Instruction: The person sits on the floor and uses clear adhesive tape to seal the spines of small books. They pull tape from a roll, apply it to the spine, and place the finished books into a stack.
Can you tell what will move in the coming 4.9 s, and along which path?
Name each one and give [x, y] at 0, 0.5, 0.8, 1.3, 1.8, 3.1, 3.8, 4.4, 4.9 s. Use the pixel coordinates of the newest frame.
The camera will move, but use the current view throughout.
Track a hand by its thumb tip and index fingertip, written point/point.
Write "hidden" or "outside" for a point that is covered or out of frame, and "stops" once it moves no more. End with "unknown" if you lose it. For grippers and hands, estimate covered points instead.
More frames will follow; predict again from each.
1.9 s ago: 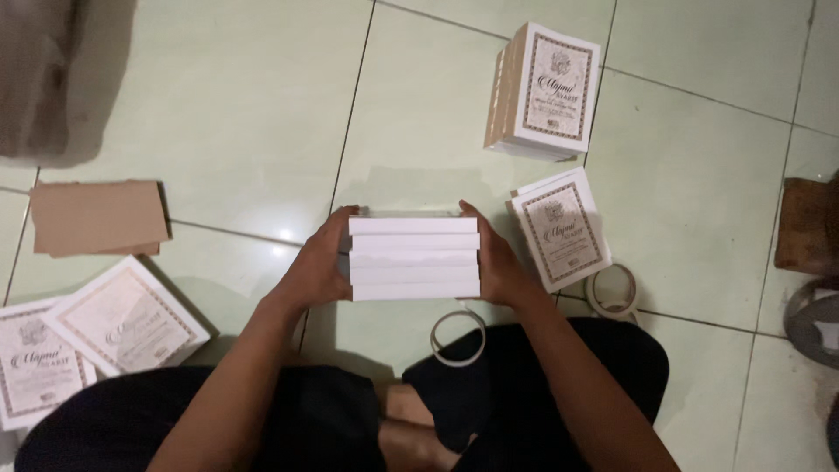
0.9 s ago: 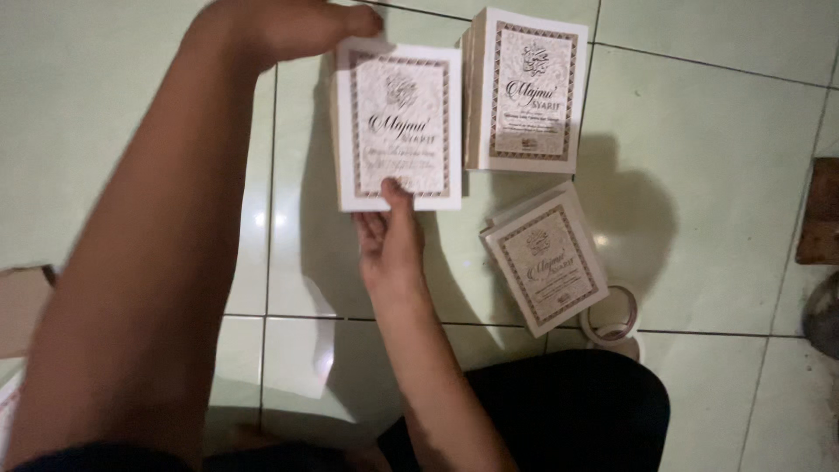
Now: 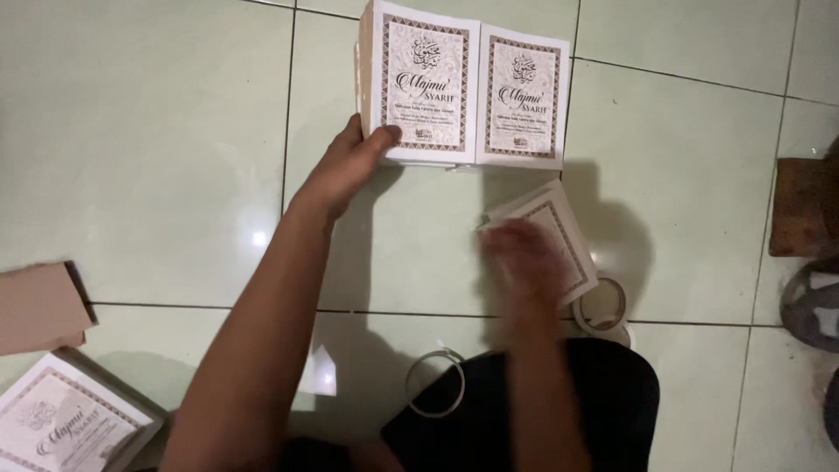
white book with ornate cover: [548, 246] [536, 265] [536, 263] [526, 289] [545, 280] [544, 102] stops
left hand: [419, 128]/[370, 120] [405, 153]/[340, 134] [491, 288]/[442, 262] [497, 318]/[480, 294] [498, 319]/[482, 273] [424, 146]/[365, 91] [430, 162]/[398, 96] [430, 164]/[398, 100] [400, 166]/[376, 123]
right hand: [503, 229]/[500, 225] [536, 278]/[583, 257] [532, 276]/[565, 264] [556, 293]/[587, 270] [565, 307]/[576, 263] [567, 159]/[584, 117] [542, 176]/[586, 114] [533, 174]/[578, 113] [534, 178]/[571, 115]

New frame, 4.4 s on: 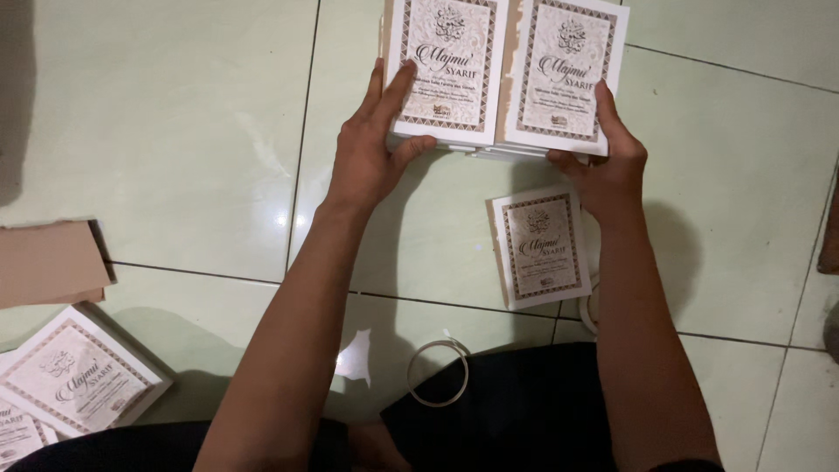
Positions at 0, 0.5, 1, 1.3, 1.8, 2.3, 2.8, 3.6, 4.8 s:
white book with ornate cover: [566, 73] [563, 78] [518, 78] [518, 78] [518, 78] [518, 78] [558, 64] [561, 80] [561, 80]
white books with ornate covers: [18, 433] [18, 433] [18, 433] [18, 433] [18, 433] [18, 433] [18, 433] [18, 433] outside
left hand: [439, 143]/[409, 74] [411, 146]/[388, 101] [454, 203]/[430, 204] [455, 171]/[439, 153] [451, 148]/[422, 147] [341, 179]/[338, 159] [382, 32]/[391, 45] [320, 60]/[320, 75] [35, 406]/outside
right hand: [550, 161]/[603, 97] [550, 166]/[595, 99] outside outside/[448, 39] [397, 1]/[432, 32] outside [602, 80]/[575, 71] [703, 82]/[623, 90] [91, 394]/[139, 343]

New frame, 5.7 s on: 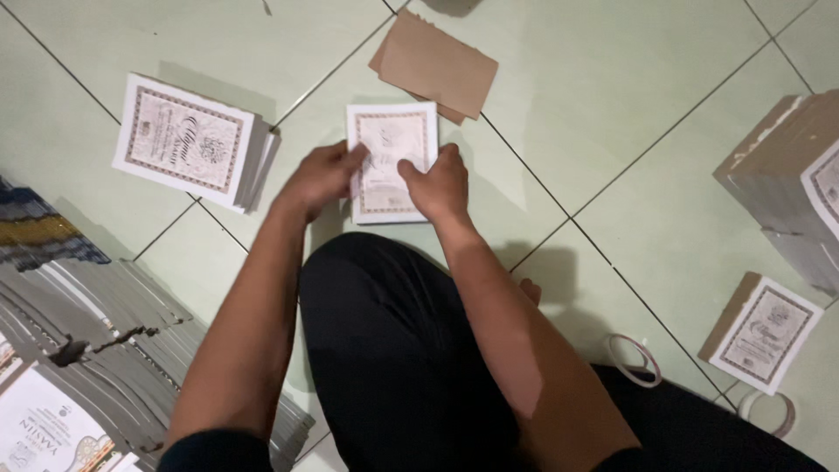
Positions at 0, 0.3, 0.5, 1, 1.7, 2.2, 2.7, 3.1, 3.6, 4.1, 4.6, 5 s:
white book with ornate cover: [393, 163] [403, 166] [399, 166] [410, 166] [427, 165] [456, 162] [580, 186] [680, 293] [742, 291] [713, 314] [755, 275] [739, 231]
white books with ornate covers: [387, 168] [397, 181] [395, 182] [403, 181] [419, 178] [436, 172] [522, 172] [650, 273] [734, 265] [703, 290] [764, 226] [711, 232]
white books with ornate covers: [186, 142] [186, 142] [186, 142] [186, 142] [190, 194] [222, 184] [477, 140] [641, 233] [743, 229] [706, 256] [763, 195] [692, 234]
left hand: [369, 155]/[366, 156] [383, 180]/[372, 166] [327, 157]/[325, 144] [165, 159]/[132, 87] [193, 205]/[209, 163] [242, 205]/[202, 176] [521, 113]/[471, 119] [697, 272]/[635, 217] [706, 301]/[735, 186] [669, 317]/[695, 203] [710, 287]/[710, 203] [740, 243]/[669, 215]
right hand: [404, 171]/[437, 161] [394, 177]/[425, 166] [392, 179]/[418, 167] [421, 180]/[428, 154] [435, 184]/[441, 162] [460, 181]/[469, 161] [578, 222]/[577, 181] [650, 300]/[672, 276] [700, 310]/[800, 260] [712, 319]/[748, 257] [757, 296]/[773, 235] [744, 240]/[729, 251]

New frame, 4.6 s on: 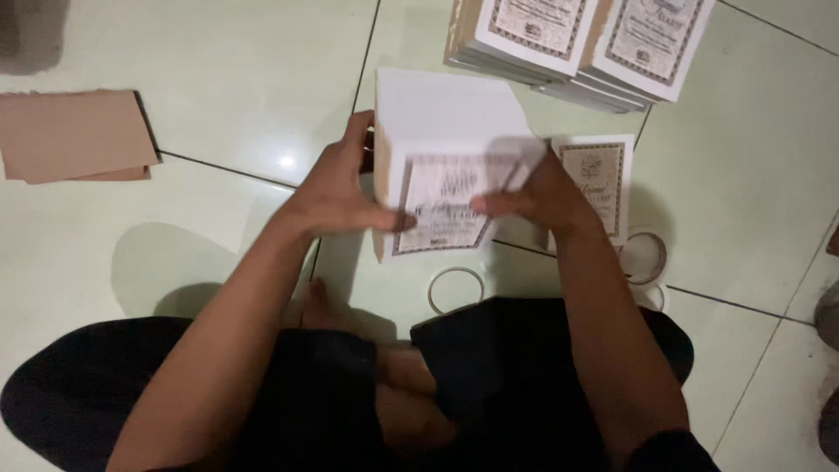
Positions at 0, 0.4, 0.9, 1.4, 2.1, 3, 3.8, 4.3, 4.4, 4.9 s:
white book with ornate cover: [452, 199] [435, 149] [429, 172] stops
white books with ornate covers: [452, 131] [430, 156] [424, 175] stops
white books with ornate covers: [443, 92] [427, 161] [421, 180] stops
thin tape roll: [456, 292] [456, 292] [456, 292] [464, 301] [484, 332] [413, 313] [421, 337] [428, 353] [422, 350] [397, 316]
left hand: [411, 240]/[391, 136] [423, 171]/[393, 156] [418, 190]/[386, 193] [425, 318]/[411, 302] [469, 327]/[479, 318] [371, 194]/[377, 198] [346, 258]/[348, 277] [375, 270]/[386, 260] [383, 268]/[395, 250] [361, 184]/[384, 181]
right hand: [473, 216]/[478, 129] [446, 156]/[464, 161] [502, 259]/[519, 258] [486, 305]/[494, 298] [476, 347]/[492, 335] [418, 305]/[416, 290] [437, 313]/[433, 304] [445, 329]/[439, 320] [440, 324]/[435, 313] [421, 291]/[426, 268]

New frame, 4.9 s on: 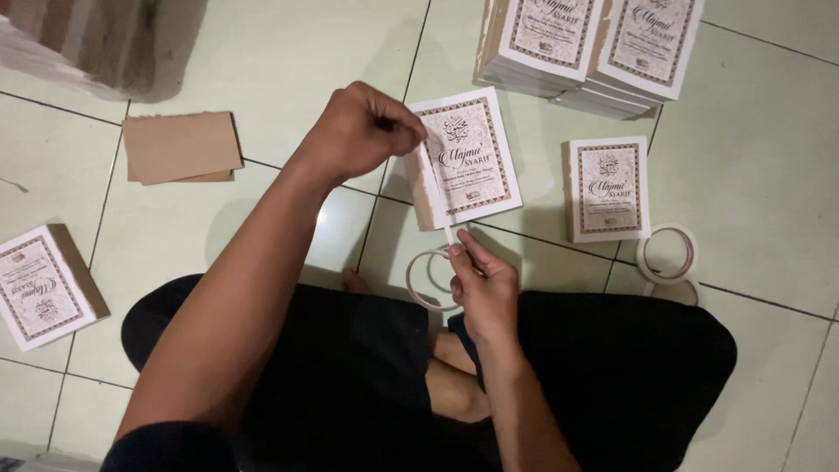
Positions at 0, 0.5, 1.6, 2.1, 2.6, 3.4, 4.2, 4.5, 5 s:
thin tape roll: [435, 279] [444, 273] [426, 279] [428, 277] [427, 274] [436, 261] [446, 261] [450, 262] [449, 294]
left hand: [409, 147]/[428, 143] [398, 114]/[409, 111] [391, 113]/[406, 113] [393, 115]/[405, 113] [401, 118]/[406, 105] [430, 225]/[436, 193] [430, 237]/[447, 192] [429, 235]/[447, 192] [440, 206]/[424, 165]
right hand: [457, 255]/[461, 240] [451, 254]/[450, 257] [439, 255]/[437, 260] [443, 253]/[442, 259] [440, 251]/[438, 257] [441, 244]/[442, 253] [438, 249]/[438, 260] [438, 249]/[445, 267] [429, 290]/[442, 300]

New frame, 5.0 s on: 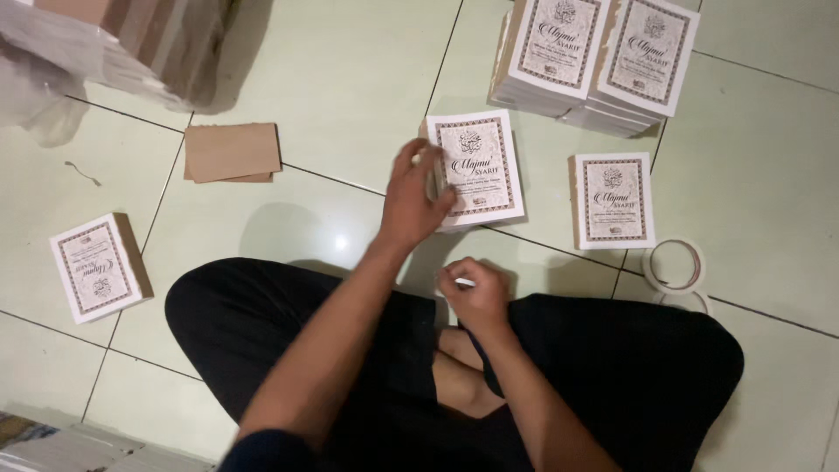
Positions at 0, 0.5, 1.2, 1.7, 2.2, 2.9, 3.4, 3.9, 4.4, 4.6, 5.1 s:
white book with ornate cover: [476, 167] [464, 175] [516, 103] [557, 32] [566, 36] [564, 32] [561, 41] stops
thin tape roll: [459, 283] [496, 285] [498, 280] [486, 283] [489, 278] [483, 279] [488, 268] [456, 280] [441, 273] [440, 271] [430, 273]
left hand: [453, 201]/[440, 165] [438, 206]/[421, 190] [516, 135]/[493, 104] [532, 52]/[516, 48] [555, 116]/[541, 21] [542, 110]/[543, 29] [488, 267]/[497, 252] [453, 268]/[459, 260] [425, 175]/[435, 179] [416, 140]/[427, 141] [416, 134]/[421, 141]
right hand: [441, 281]/[452, 290] [516, 270]/[522, 277] [521, 265]/[527, 271] [508, 274]/[516, 272] [511, 273]/[517, 273] [504, 275]/[510, 272] [485, 275]/[490, 269] [457, 275]/[463, 270] [458, 253]/[461, 246] [451, 253]/[449, 252] [439, 255]/[438, 260]

